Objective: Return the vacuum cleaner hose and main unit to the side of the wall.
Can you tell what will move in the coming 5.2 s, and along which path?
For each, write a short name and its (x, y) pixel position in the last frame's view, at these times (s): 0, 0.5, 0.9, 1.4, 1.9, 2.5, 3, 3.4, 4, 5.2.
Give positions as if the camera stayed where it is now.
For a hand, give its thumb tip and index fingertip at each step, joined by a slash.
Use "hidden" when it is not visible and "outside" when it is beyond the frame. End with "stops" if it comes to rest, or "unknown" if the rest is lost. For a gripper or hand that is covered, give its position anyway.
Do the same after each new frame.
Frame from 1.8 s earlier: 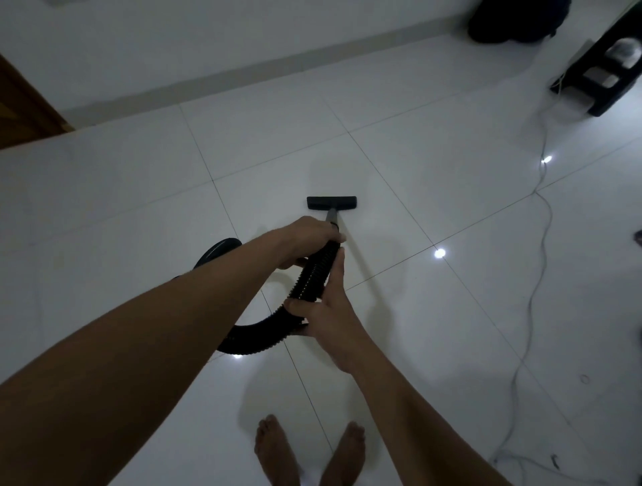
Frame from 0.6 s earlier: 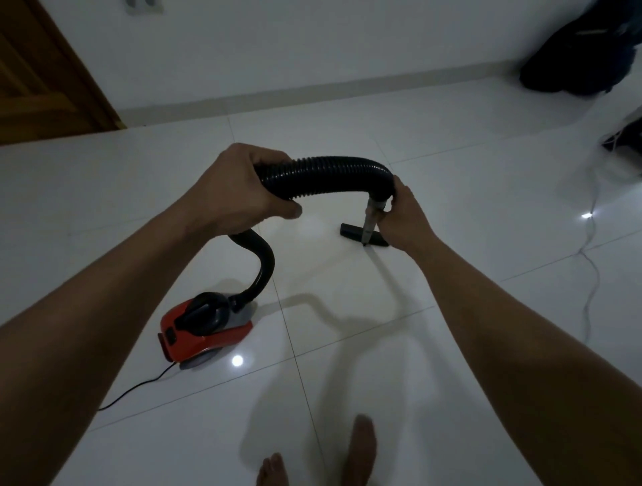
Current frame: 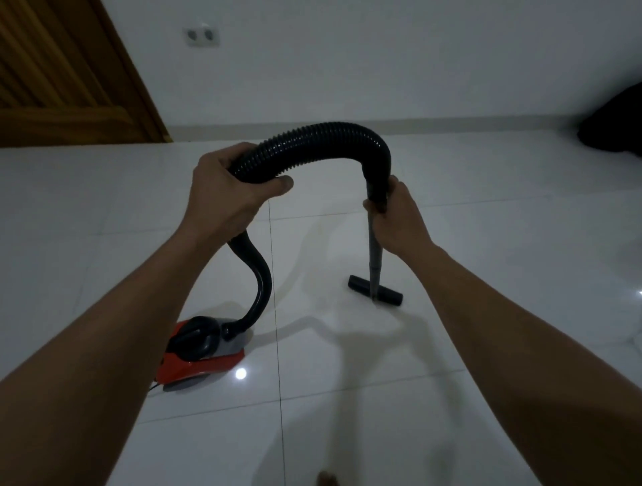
black vacuum hose with wand and floor nozzle: (376, 182) (339, 149) (271, 135) (185, 107) (109, 95) (133, 130) (137, 179) (147, 195) (155, 200) (147, 210)
left hand: (292, 179)/(278, 163) (261, 119)/(234, 124) (195, 130)/(165, 120) (85, 83)/(79, 97) outside (68, 154)/(70, 163) (101, 202)/(91, 193) (121, 200)/(110, 190) (154, 196)/(119, 183) (177, 255)/(166, 244)
right hand: (370, 200)/(374, 189) (329, 162)/(339, 153) (260, 143)/(272, 131) (178, 113)/(191, 104) (94, 96)/(110, 86) (105, 111)/(116, 104) (138, 200)/(142, 198) (147, 217)/(142, 206) (157, 219)/(165, 191) (144, 227)/(151, 203)

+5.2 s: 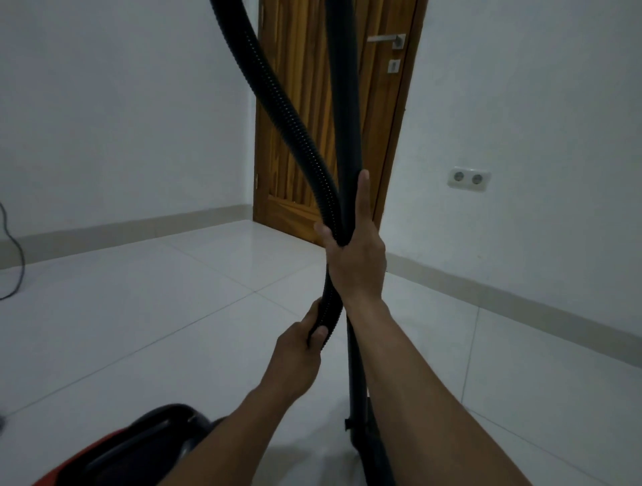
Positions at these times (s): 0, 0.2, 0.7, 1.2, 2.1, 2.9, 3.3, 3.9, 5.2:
black vacuum hose with wand and floor nozzle: (345, 205) (351, 208) (345, 221) (327, 220) (322, 220) (318, 223) (320, 222) (320, 224) (334, 220)
left hand: (320, 321)/(320, 293) (316, 324)/(313, 295) (260, 404)/(266, 375) (181, 473)/(160, 418) outside/(33, 469) outside outside outside (260, 420)/(255, 396)
right hand: (323, 223)/(368, 176) (330, 218)/(377, 172) (330, 213)/(379, 172) (308, 217)/(359, 176) (302, 216)/(353, 171) (297, 218)/(349, 175) (299, 217)/(351, 176) (297, 216)/(350, 175) (317, 215)/(369, 175)

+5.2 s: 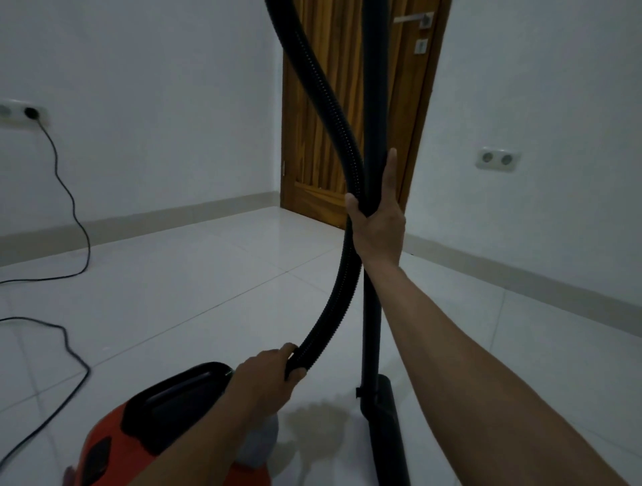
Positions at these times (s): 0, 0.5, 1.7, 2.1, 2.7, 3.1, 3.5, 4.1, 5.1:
red and black vacuum main unit: (179, 436) (177, 445) (169, 450) (155, 465) (147, 452) (148, 376) (149, 284) (62, 36) (157, 21)
black vacuum hose with wand and floor nozzle: (367, 195) (366, 195) (354, 194) (345, 191) (342, 179) (325, 124) (321, 33) outside outside
left hand: (304, 364)/(298, 347) (219, 387)/(220, 368) (189, 385)/(191, 365) (187, 381)/(194, 352) (181, 358)/(191, 331) (175, 292)/(185, 274) (179, 207)/(185, 195) outside outside
right hand: (353, 191)/(399, 154) (350, 193)/(396, 154) (335, 196)/(372, 166) (325, 191)/(365, 164) (329, 176)/(378, 142) (310, 119)/(359, 77) (305, 23)/outside outside outside

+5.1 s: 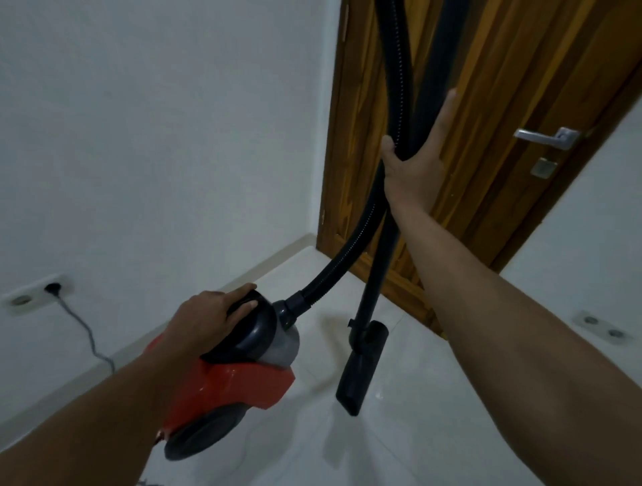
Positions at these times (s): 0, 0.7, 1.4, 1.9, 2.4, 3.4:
red and black vacuum main unit: (227, 373) (268, 247) (275, 243) (283, 252) (287, 252) (286, 257)
black vacuum hose with wand and floor nozzle: (407, 145) (357, 120) (332, 165) (324, 185) (323, 192) (324, 198)
left hand: (255, 304)/(255, 281) (281, 216)/(280, 208) (284, 222)/(283, 218) (289, 239)/(288, 233) (294, 240)/(293, 234) (293, 245)/(289, 241)
right hand: (390, 134)/(455, 95) (348, 114)/(380, 96) (326, 160)/(345, 150) (318, 182)/(332, 174) (318, 190)/(332, 183) (318, 198)/(336, 186)

